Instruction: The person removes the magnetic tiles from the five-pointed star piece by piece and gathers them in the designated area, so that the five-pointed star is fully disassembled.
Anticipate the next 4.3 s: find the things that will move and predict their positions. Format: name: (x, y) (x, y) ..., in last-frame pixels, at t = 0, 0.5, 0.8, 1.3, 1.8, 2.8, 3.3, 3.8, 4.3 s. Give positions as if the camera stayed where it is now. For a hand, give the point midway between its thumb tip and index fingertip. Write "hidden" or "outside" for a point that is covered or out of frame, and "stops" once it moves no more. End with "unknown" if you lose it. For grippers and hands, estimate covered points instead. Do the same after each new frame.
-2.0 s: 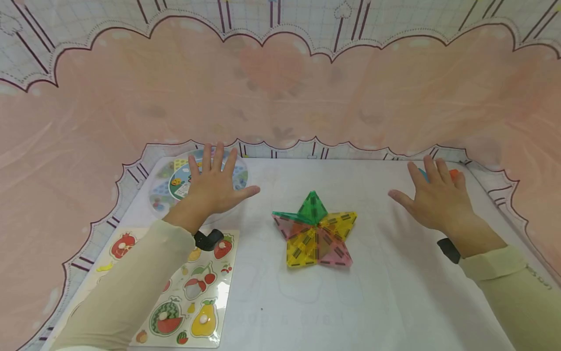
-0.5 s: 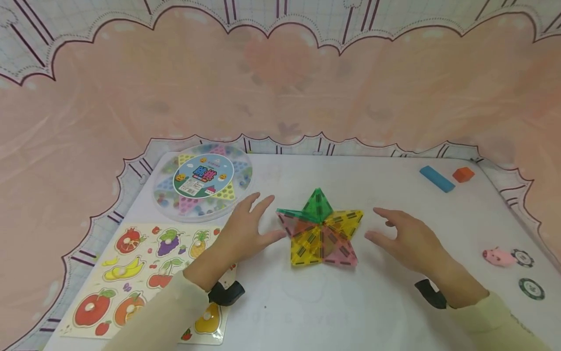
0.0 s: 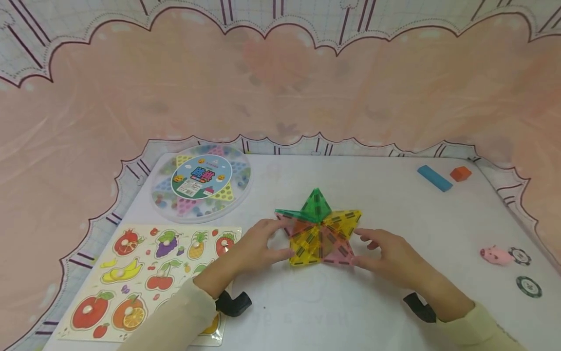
magnetic tile star: (317, 229) (317, 230) (317, 229) (314, 224) (311, 217) stops
pink triangular magnetic tile: (339, 240) (339, 240) (338, 240) (336, 235) (332, 227) stops
pink triangular magnetic tile: (333, 251) (333, 251) (333, 251) (329, 245) (326, 237) stops
yellow triangular magnetic tile: (344, 224) (344, 224) (344, 224) (340, 219) (336, 212) stops
yellow triangular magnetic tile: (340, 213) (340, 213) (340, 213) (337, 209) (332, 202) stops
right hand: (347, 246) (341, 254) (340, 254) (338, 248) (333, 240) stops

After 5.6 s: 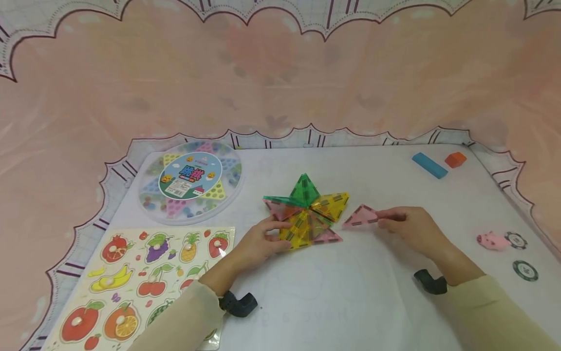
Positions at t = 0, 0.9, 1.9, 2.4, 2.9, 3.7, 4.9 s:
pink triangular magnetic tile: (361, 217) (392, 192) (403, 182) stops
right hand: (370, 218) (401, 191) (413, 181) (375, 197) (335, 232) (320, 239) (324, 241)

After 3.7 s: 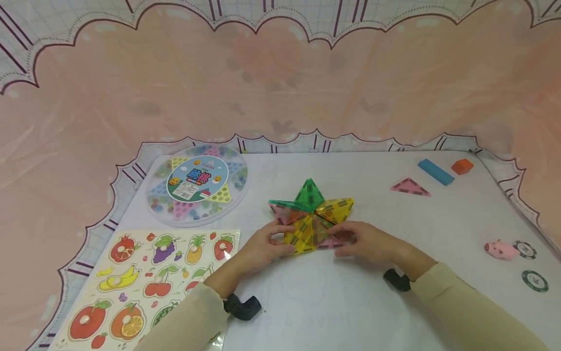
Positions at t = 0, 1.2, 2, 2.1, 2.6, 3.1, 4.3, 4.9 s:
pink triangular magnetic tile: (327, 237) (326, 239) (328, 244) (329, 245) (344, 231) (376, 231) (413, 212) (411, 210)
right hand: (325, 243) (329, 245) (330, 250) (330, 249) (347, 235) (382, 226) (415, 211) (416, 205)

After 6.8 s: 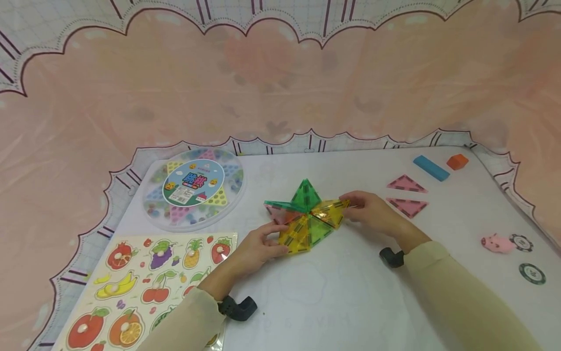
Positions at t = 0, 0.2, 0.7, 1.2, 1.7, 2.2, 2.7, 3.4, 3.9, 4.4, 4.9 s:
yellow triangular magnetic tile: (330, 214) (329, 214) (329, 218) (329, 218) (328, 218) (328, 219) (332, 221) (349, 228) (367, 231) (407, 234) (436, 238)
left hand: (282, 238) (281, 239) (275, 236) (279, 219) (284, 215) stops
right hand: (334, 206) (333, 208) (333, 211) (333, 210) (330, 210) (331, 210) (332, 210) (346, 213) (370, 222) (410, 220) (431, 214)

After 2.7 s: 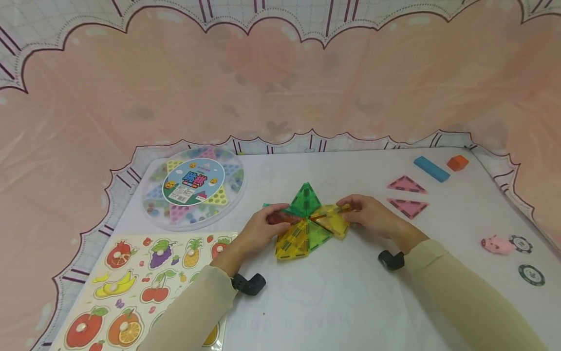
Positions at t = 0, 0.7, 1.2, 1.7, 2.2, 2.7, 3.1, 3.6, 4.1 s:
yellow triangular magnetic tile: (333, 221) (349, 229) (368, 231) (407, 235) (436, 239) (441, 238) (441, 236) (438, 234) (440, 231)
right hand: (333, 211) (347, 213) (371, 223) (411, 220) (432, 215) (431, 216) (429, 218) (424, 228) (427, 228)

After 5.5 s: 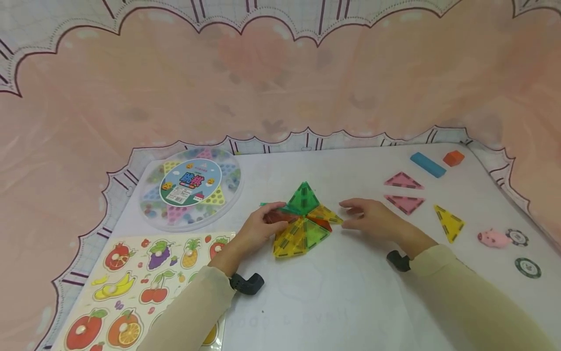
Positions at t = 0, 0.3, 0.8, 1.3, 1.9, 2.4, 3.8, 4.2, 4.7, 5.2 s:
yellow triangular magnetic tile: (324, 214) (323, 214) (321, 213) (320, 213) (321, 213) (322, 213) (332, 210) (352, 213) (384, 228) (409, 239)
right hand: (335, 214) (321, 211) (315, 212) (313, 211) (314, 213) (314, 213) (324, 212) (339, 210) (383, 218) (413, 238)

